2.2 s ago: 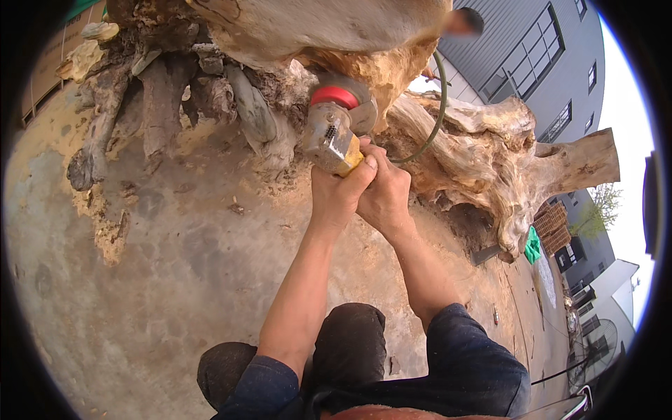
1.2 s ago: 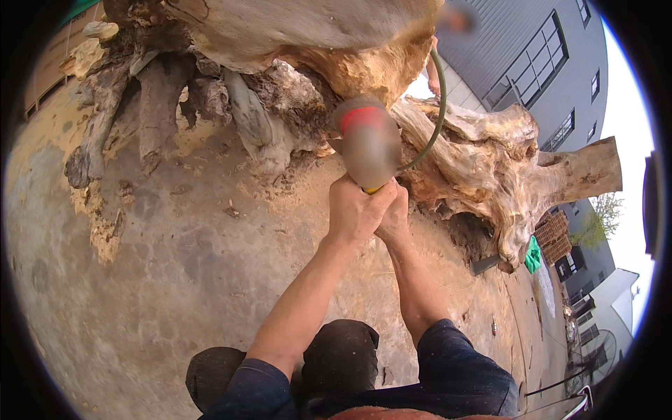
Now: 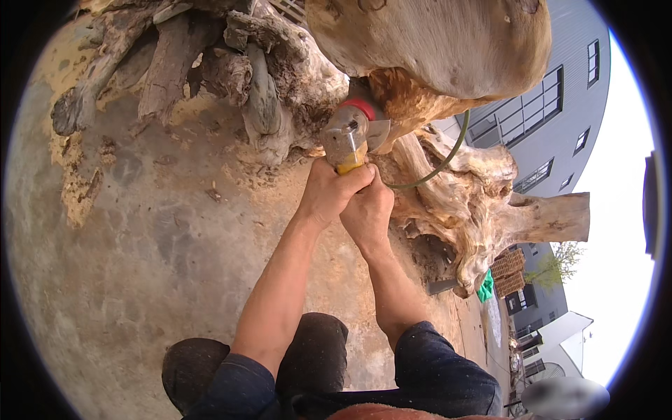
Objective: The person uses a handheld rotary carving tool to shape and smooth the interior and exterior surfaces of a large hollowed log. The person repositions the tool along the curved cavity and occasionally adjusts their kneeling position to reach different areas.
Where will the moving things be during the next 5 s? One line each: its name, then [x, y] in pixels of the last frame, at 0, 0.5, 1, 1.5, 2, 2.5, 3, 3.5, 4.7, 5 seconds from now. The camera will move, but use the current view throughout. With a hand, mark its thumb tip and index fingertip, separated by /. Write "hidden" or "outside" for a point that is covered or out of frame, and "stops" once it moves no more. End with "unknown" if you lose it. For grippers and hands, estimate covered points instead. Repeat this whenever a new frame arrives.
yellow angle grinder with red wire cup brush: [349, 134] [348, 136] [344, 138] [348, 148] [369, 163] [389, 161] [350, 162] [358, 164] [348, 167] [354, 171]
left hand: [370, 172]/[368, 163] [368, 171]/[366, 160] [367, 172]/[366, 162] [372, 183]/[368, 174] [387, 195]/[382, 197] [401, 194]/[391, 197] [371, 193]/[362, 201] [372, 195]/[363, 200] [365, 197]/[352, 197] [366, 202]/[353, 207]
right hand: [341, 178]/[356, 161] [340, 181]/[360, 161] [345, 180]/[360, 161] [338, 189]/[353, 169] [351, 199]/[362, 188] [369, 195]/[376, 186] [340, 200]/[348, 196] [343, 201]/[351, 194] [336, 203]/[343, 198] [338, 207]/[346, 201]

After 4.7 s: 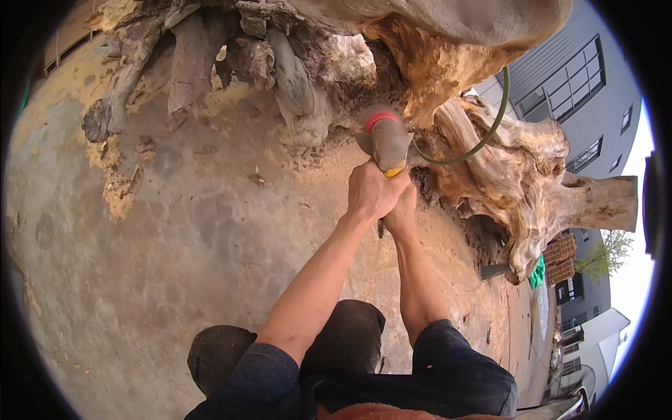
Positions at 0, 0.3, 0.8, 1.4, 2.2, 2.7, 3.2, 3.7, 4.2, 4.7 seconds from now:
yellow angle grinder with red wire cup brush: [387, 143] [394, 147] [410, 160] [402, 151] [434, 142] [406, 157] [400, 153] [412, 147] [418, 141] [424, 141]
left hand: [406, 175]/[394, 175] [408, 180]/[396, 185] [420, 190]/[404, 195] [412, 180]/[399, 186] [437, 178]/[419, 169] [414, 188]/[399, 189] [410, 184]/[393, 179] [417, 180]/[397, 166] [420, 176]/[399, 163] [424, 172]/[402, 161]
right hand: [377, 182]/[385, 177] [380, 186]/[388, 180] [390, 193]/[399, 188] [387, 186]/[395, 182] [402, 180]/[410, 175] [384, 188]/[390, 187] [378, 186]/[383, 183] [384, 179]/[386, 175] [390, 171]/[390, 166] [404, 165]/[400, 158]

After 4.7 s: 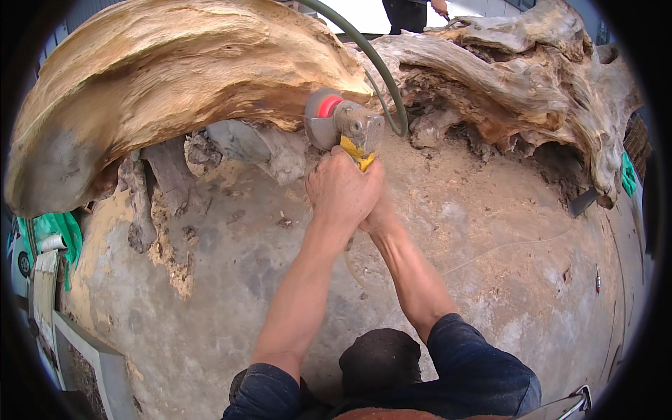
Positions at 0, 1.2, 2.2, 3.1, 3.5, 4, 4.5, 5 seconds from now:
yellow angle grinder with red wire cup brush: [353, 126] [362, 127] [306, 140] [319, 122] [314, 124] [229, 159] [194, 179] [201, 171]
left hand: [369, 164]/[344, 163] [379, 163]/[359, 155] [337, 179]/[315, 164] [342, 171]/[316, 165] [336, 175]/[313, 165] [249, 195]/[256, 188] [205, 232]/[214, 200] [212, 224]/[224, 191]
right hand: [339, 171]/[336, 163] [350, 170]/[347, 165] [305, 197]/[310, 190] [300, 186]/[307, 171] [301, 187]/[307, 176] [259, 202]/[265, 186] [236, 215]/[231, 185] [248, 207]/[244, 175]

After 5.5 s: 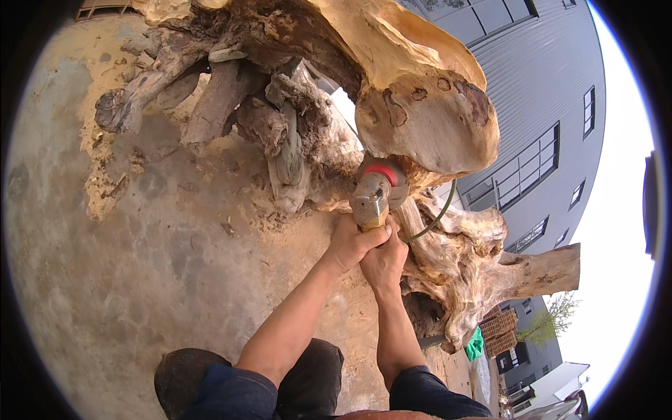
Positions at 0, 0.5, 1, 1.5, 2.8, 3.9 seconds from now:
yellow angle grinder with red wire cup brush: [373, 195] [371, 195] [361, 200] [300, 209] [222, 242] [199, 135]
left hand: [387, 231]/[390, 224] [385, 225]/[387, 220] [373, 227]/[371, 230] [321, 228]/[311, 241] [251, 251]/[232, 270] [208, 156]/[195, 157]
right hand: [367, 230]/[382, 212] [365, 228]/[378, 212] [350, 232]/[360, 226] [304, 243]/[313, 241] [236, 268]/[235, 264] [185, 168]/[205, 149]

